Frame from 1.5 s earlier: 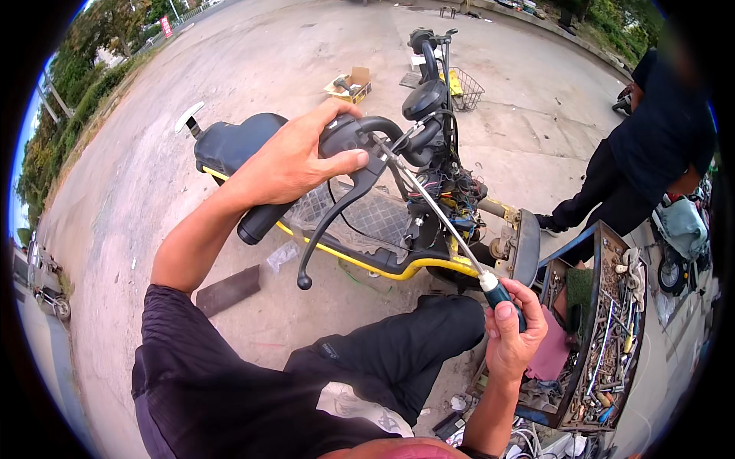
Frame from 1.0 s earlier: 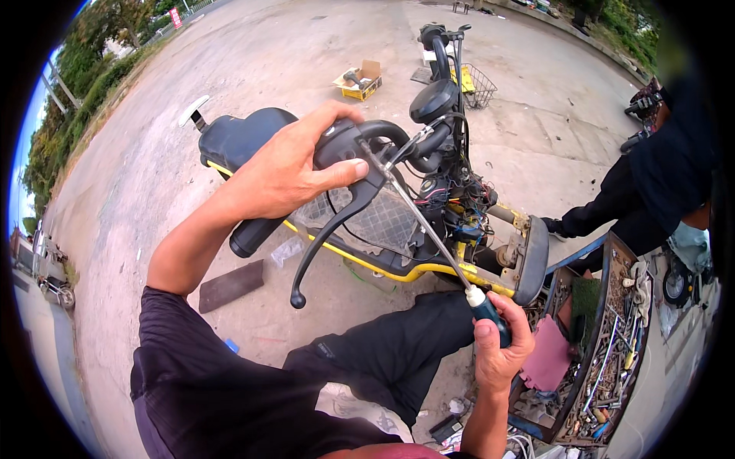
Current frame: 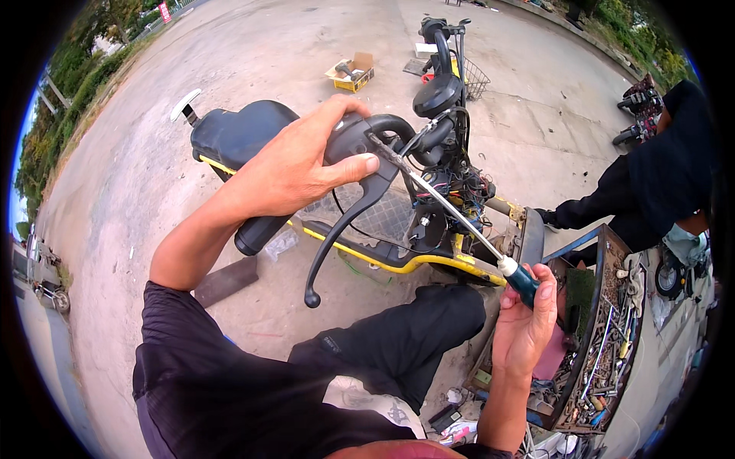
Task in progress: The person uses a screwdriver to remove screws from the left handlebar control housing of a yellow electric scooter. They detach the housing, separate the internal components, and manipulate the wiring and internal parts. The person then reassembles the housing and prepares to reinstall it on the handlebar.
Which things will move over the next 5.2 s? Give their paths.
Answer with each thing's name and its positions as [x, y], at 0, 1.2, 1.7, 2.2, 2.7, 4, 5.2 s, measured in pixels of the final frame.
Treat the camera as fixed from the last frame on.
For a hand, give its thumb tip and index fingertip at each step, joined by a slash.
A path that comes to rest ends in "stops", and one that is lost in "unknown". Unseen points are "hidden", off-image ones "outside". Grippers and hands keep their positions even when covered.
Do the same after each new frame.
green-handled screwdriver: [471, 228] [465, 232] [464, 237] [463, 230] [457, 228] [458, 230] [453, 226]
right hand: [553, 285]/[540, 268] [531, 312]/[529, 288] [518, 321]/[523, 294] [544, 309]/[534, 279] [535, 301]/[519, 277] [544, 301]/[523, 286] [515, 296]/[514, 282]

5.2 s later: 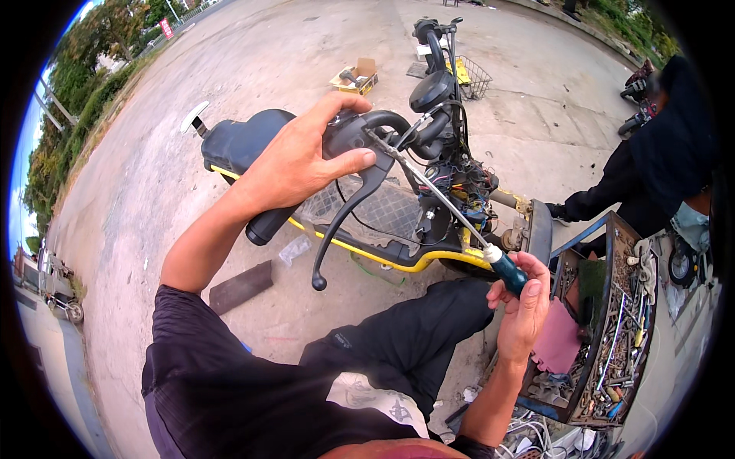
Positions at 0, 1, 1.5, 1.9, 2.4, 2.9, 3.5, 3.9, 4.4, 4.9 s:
green-handled screwdriver: [457, 215] [457, 223] [462, 226] [521, 254] [531, 344] [497, 335] [462, 268] [461, 267] [447, 265] [451, 257]
black brake lever with housing half: [371, 173] [368, 172] [367, 169] [349, 171] [349, 171] [349, 171] [349, 171] [346, 158] [309, 147] [306, 139]
left hand: [371, 158]/[365, 112] [368, 156]/[376, 118] [369, 147]/[377, 134] [320, 73]/[327, 56] [374, 242]/[375, 241] [367, 241]/[367, 236] [260, 133]/[277, 105] [365, 136]/[349, 113] [349, 125]/[331, 103] [346, 119]/[327, 96]
right hand: [521, 280]/[520, 268] [508, 292]/[518, 271] [514, 294]/[522, 273] [554, 337]/[556, 314] [508, 401]/[515, 383] [507, 397]/[503, 380] [519, 359]/[507, 330] [519, 344]/[511, 318] [516, 318]/[495, 297] [517, 295]/[490, 281]

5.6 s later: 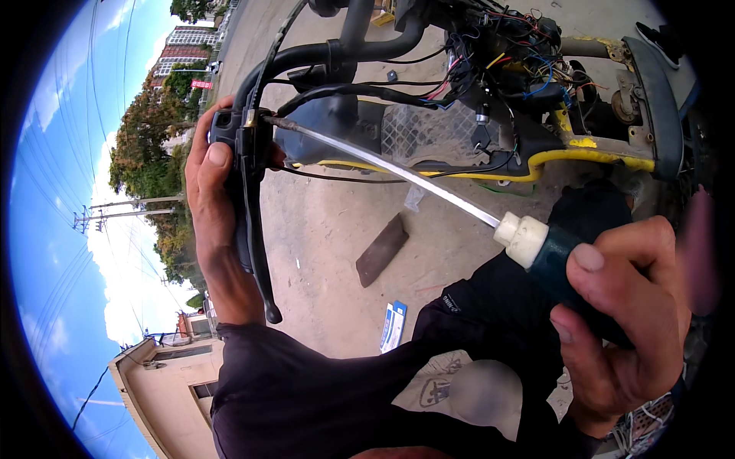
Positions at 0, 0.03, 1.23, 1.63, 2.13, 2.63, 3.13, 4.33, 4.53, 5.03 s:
green-handled screwdriver: [477, 212] [479, 206] [502, 230] [502, 220] [532, 191] [490, 190] [492, 209] [494, 195] [501, 235] [508, 208]
black brake lever with housing half: [249, 149] [252, 147] [254, 145] [252, 149] [256, 145] [275, 146] [271, 146] [263, 147] stops
left hand: [225, 138]/[241, 99] [227, 136]/[240, 97] [234, 138]/[246, 99] [231, 135]/[243, 97] [234, 137]/[245, 97] [237, 133]/[246, 95] [239, 132]/[248, 92] [236, 139]/[242, 95] stops
right hand: [556, 321]/[584, 248] [560, 321]/[587, 252] [540, 376]/[670, 223] [550, 358]/[635, 184] [608, 324]/[614, 191] [605, 287]/[630, 188] [595, 296]/[607, 234] [566, 282]/[600, 217] [545, 321]/[597, 279] [552, 327]/[605, 241]

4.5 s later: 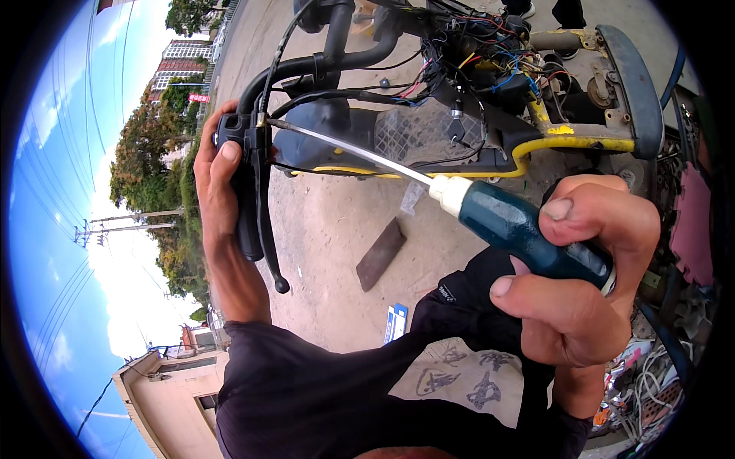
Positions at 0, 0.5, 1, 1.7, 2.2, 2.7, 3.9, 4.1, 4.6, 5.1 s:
green-handled screwdriver: [446, 189] [450, 168] [457, 166] [453, 174] [454, 168] [458, 140] [463, 129] [469, 134] [492, 135] [534, 154]
black brake lever with housing half: [260, 149] [260, 150] [261, 149] [259, 150] [259, 150] [259, 149] [243, 173] [240, 175] [264, 157] [269, 153]
left hand: [236, 139]/[241, 103] [237, 139]/[239, 104] [235, 137]/[241, 102] [237, 140]/[239, 103] [237, 140]/[240, 103] [239, 139]/[242, 102] [242, 118]/[273, 102] [244, 119]/[267, 106] [272, 114]/[289, 88] [309, 116]/[342, 98]
right hand: [505, 271]/[537, 215] [513, 276]/[543, 185] [524, 248]/[563, 149] [531, 275]/[558, 203] [533, 275]/[572, 157] [524, 236]/[566, 119] [553, 185]/[557, 158] [557, 177]/[545, 151] [593, 196]/[579, 174] [623, 231]/[610, 213]

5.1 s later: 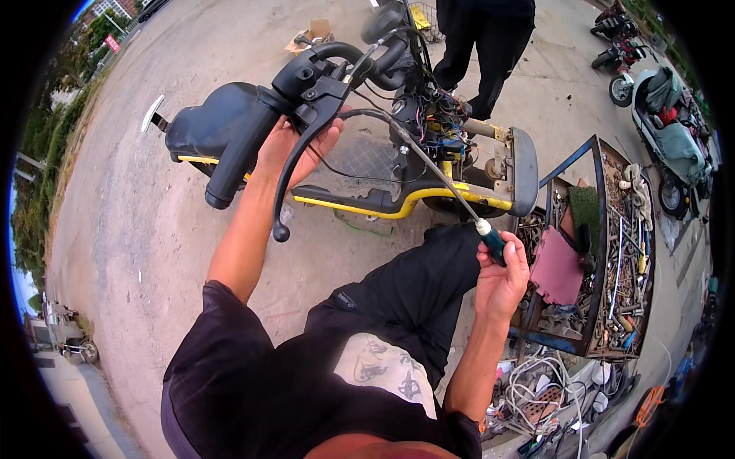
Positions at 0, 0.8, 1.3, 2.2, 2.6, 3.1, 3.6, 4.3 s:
green-handled screwdriver: [455, 192] [594, 285] [616, 298] [619, 304] stops
black brake lever with housing half: [322, 106] [322, 106] [322, 106] [322, 106] [322, 106] [322, 106] [321, 100] [352, 131]
black switch housing half with wires: [305, 124] [325, 155] [357, 163] [395, 171] [398, 183] [438, 192] [350, 161] [381, 187]
left hand: [293, 97]/[333, 98] [312, 139]/[349, 146] [344, 138]/[380, 156] [378, 143]/[413, 153] [371, 163]/[408, 164] [311, 110]/[349, 108] [300, 76]/[342, 63] [336, 98]/[368, 95]
right hand: [514, 243]/[504, 233] [598, 338]/[595, 325] [608, 332]/[613, 328] [468, 189]/[522, 121] [382, 213]/[418, 161] [426, 214]/[451, 159] [326, 124]/[337, 135] [379, 175]/[374, 161]

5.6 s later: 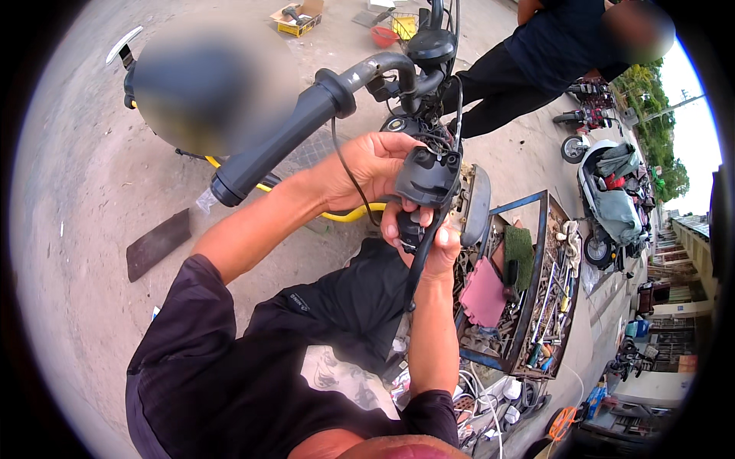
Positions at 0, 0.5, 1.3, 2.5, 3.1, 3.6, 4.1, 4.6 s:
black brake lever with housing half: [434, 189] [423, 192] [441, 223] [372, 181] stops
black switch housing half with wires: [411, 232] [407, 235] hidden [485, 212] [503, 209] [516, 194] [527, 208] [516, 208]
left hand: [410, 159]/[431, 156] [406, 167]/[413, 161] [306, 176]/[304, 175] [454, 292]/[473, 203] [468, 160]/[475, 153] [497, 153]/[494, 146] [481, 171]/[478, 158] [489, 180]/[491, 170]
right hand: [447, 236]/[424, 222] [438, 241]/[417, 226] [447, 259]/[431, 247] [463, 217]/[502, 186] [492, 226]/[515, 189] [520, 214]/[525, 184] [536, 227]/[537, 198] [519, 224]/[531, 196]

